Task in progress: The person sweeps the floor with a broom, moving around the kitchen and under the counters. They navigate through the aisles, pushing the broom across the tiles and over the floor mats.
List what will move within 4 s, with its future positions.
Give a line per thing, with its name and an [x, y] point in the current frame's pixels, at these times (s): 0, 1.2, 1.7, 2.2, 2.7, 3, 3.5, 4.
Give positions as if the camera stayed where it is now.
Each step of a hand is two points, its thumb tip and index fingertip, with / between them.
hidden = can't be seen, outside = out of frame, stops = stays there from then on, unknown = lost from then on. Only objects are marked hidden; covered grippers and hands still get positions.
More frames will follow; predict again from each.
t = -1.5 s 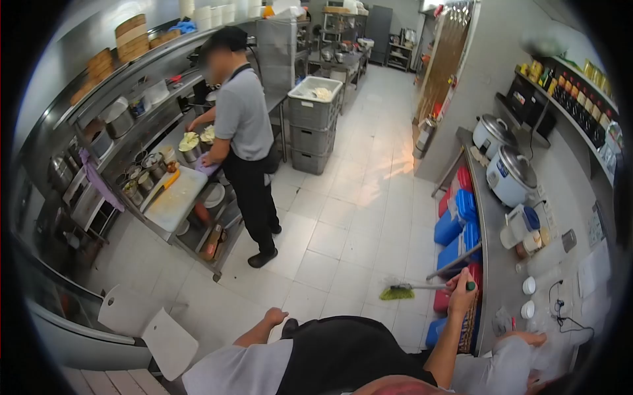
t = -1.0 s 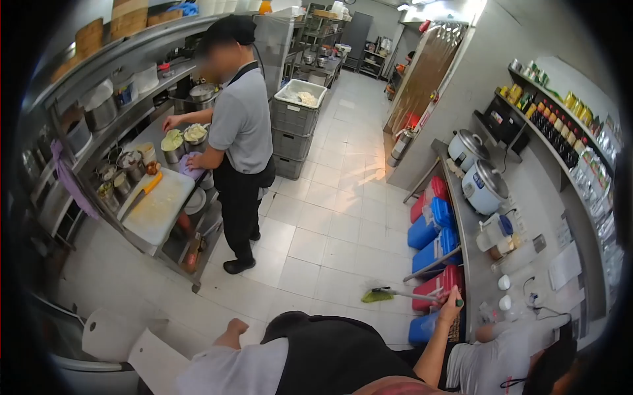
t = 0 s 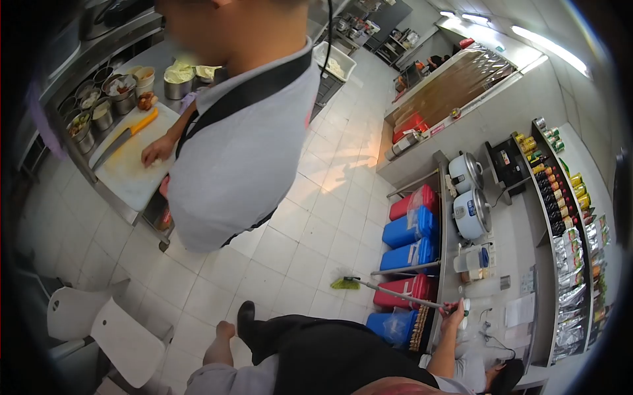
green broom with gray handle: [391, 292] [413, 365] [417, 277] [389, 280] [390, 286] [420, 270] [362, 309] [404, 287]
left hand: [234, 323]/[229, 325] [375, 369]/[375, 365] [393, 278]/[392, 276] [357, 294]/[348, 296] [354, 294]/[351, 290] [395, 267]/[389, 270] [316, 316]/[312, 313] [366, 290]/[361, 288]
right hand: [464, 297]/[456, 303] [480, 388]/[470, 384] [467, 305]/[457, 312] [464, 254]/[454, 257] [461, 273]/[458, 280] [502, 289]/[489, 287] [435, 293]/[433, 297] [495, 268]/[483, 276]

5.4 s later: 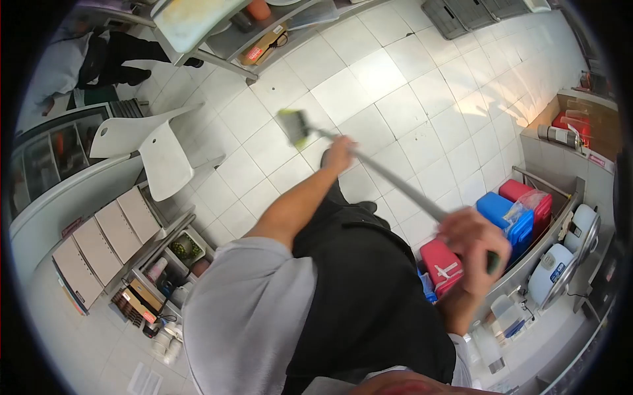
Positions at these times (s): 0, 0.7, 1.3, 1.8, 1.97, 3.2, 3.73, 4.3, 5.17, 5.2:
green broom with gray handle: [364, 159] [264, 137] [236, 96] [249, 72] [287, 67] [482, 135] [499, 109] [439, 78] [465, 113] [457, 113]
left hand: [353, 148]/[352, 143] [261, 129]/[253, 122] [275, 99]/[267, 106] [284, 80]/[277, 84] [319, 81]/[311, 83] [440, 121]/[432, 119] [460, 108]/[453, 106] [429, 88]/[418, 86] [465, 109]/[458, 105] [460, 109]/[452, 105]
right hand: [464, 244]/[456, 243] [322, 173]/[327, 178] [221, 98]/[263, 130] [238, 58]/[281, 109] [235, 36]/[290, 96] [558, 210]/[555, 209] [592, 188]/[577, 182] [571, 164]/[562, 151] [543, 214]/[539, 210] [539, 211]/[535, 208]

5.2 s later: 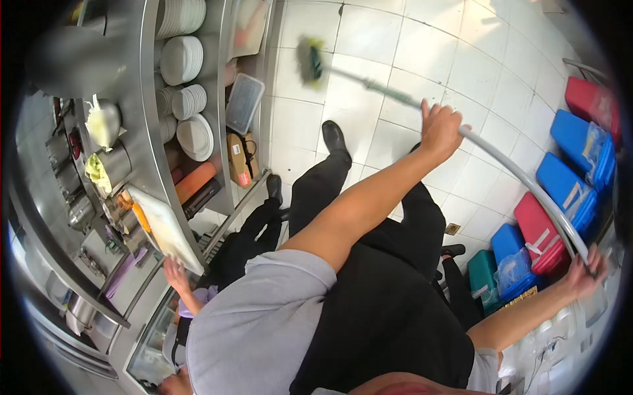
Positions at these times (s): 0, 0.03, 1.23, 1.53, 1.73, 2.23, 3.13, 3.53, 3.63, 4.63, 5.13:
green broom with gray handle: [467, 133] [456, 138] [421, 137] [331, 114] [361, 108] [400, 124] [427, 99] [461, 72] [495, 84] [539, 247] [559, 146]
left hand: [464, 124]/[451, 123] [457, 130]/[444, 129] [414, 137]/[410, 135] [315, 120]/[300, 120] [356, 107]/[345, 97] [394, 127]/[391, 120] [429, 91]/[415, 84] [442, 56]/[427, 47] [477, 67]/[460, 57] [483, 133]/[466, 124] [492, 80]/[477, 77]
right hand: [604, 258]/[601, 248] [604, 243]/[601, 232] [545, 153]/[540, 144] [405, 85]/[398, 84] [458, 111]/[453, 107] [518, 150]/[515, 142] [522, 218]/[525, 207] [562, 271]/[566, 241] [565, 332]/[577, 304] unknown

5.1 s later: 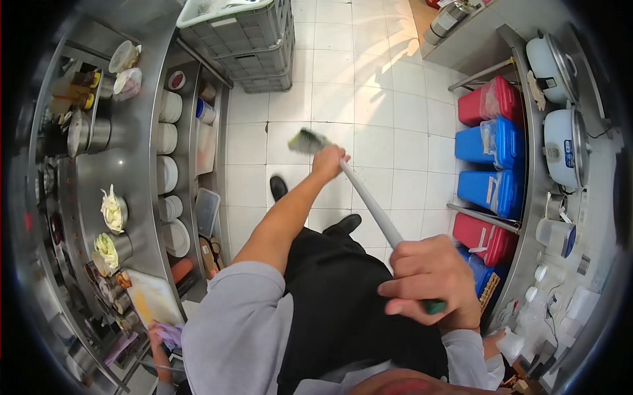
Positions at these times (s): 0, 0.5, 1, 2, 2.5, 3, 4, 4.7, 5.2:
green broom with gray handle: [349, 173] [345, 105] [355, 85] [358, 126] [378, 253] [397, 242] [421, 278] [450, 293] [445, 311]
left hand: [348, 155]/[340, 158] [355, 124]/[347, 124] [360, 102]/[352, 96] [345, 134]/[342, 127] [349, 257]/[354, 255] [372, 222]/[370, 211] [394, 265]/[392, 252] [418, 282]/[419, 272] [416, 293]/[419, 291]
right hand: [383, 303]/[390, 291] [467, 242]/[464, 211] [376, 193]/[378, 191] [386, 232]/[351, 242] [423, 355]/[378, 352] outside/[378, 388] outside outside outside/[448, 391]

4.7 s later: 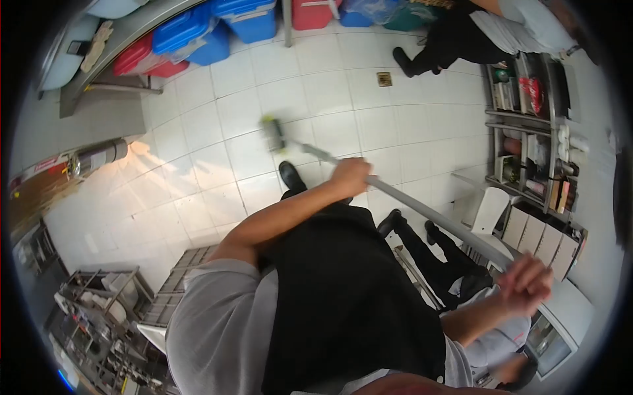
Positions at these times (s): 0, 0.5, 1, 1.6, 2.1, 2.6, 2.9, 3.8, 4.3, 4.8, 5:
green broom with gray handle: [382, 186] [417, 137] [367, 126] [307, 146] [238, 168] [296, 77] [262, 124] [265, 242] [272, 247] [215, 209] [195, 209]
left hand: [375, 176]/[363, 175] [396, 140]/[393, 134] [352, 128]/[343, 131] [315, 142]/[308, 145] [255, 165]/[249, 171] [305, 84]/[300, 83] [263, 125]/[257, 128] [290, 220]/[284, 215] [274, 238]/[270, 232] [215, 200]/[214, 197] [193, 201]/[191, 199]
right hand: [548, 295]/[527, 290] [559, 180]/[537, 189] [540, 135]/[524, 143] [536, 155]/[508, 176] [381, 121]/[369, 154] [504, 93]/[462, 109] [435, 95]/[410, 113] outside/[378, 393] [429, 333]/[407, 337] [296, 245]/[287, 252] [275, 232]/[274, 244]

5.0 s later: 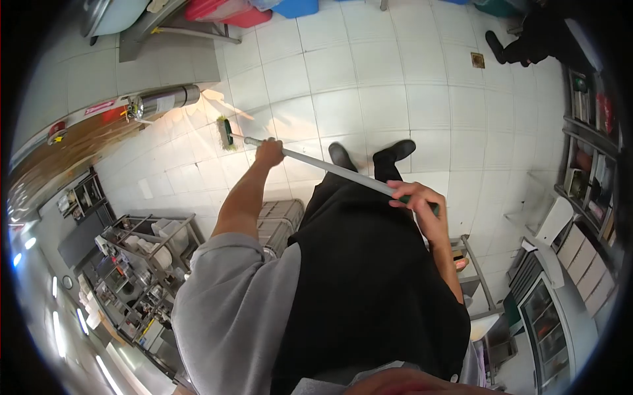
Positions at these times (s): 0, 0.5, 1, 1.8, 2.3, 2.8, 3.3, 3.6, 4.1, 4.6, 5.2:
green broom with gray handle: [295, 155] [498, 85] outside outside [156, 46] [136, 119] [122, 103] [95, 88] [122, 83] [122, 136] [138, 138]
left hand: [281, 149]/[278, 147] [479, 92]/[475, 84] [320, 23]/[315, 22] outside/[237, 2] [220, 34]/[221, 35] [179, 107]/[181, 111] [165, 87]/[169, 92] [138, 55]/[140, 60] [144, 60]/[145, 62] [161, 114]/[162, 114] [190, 117]/[192, 123]

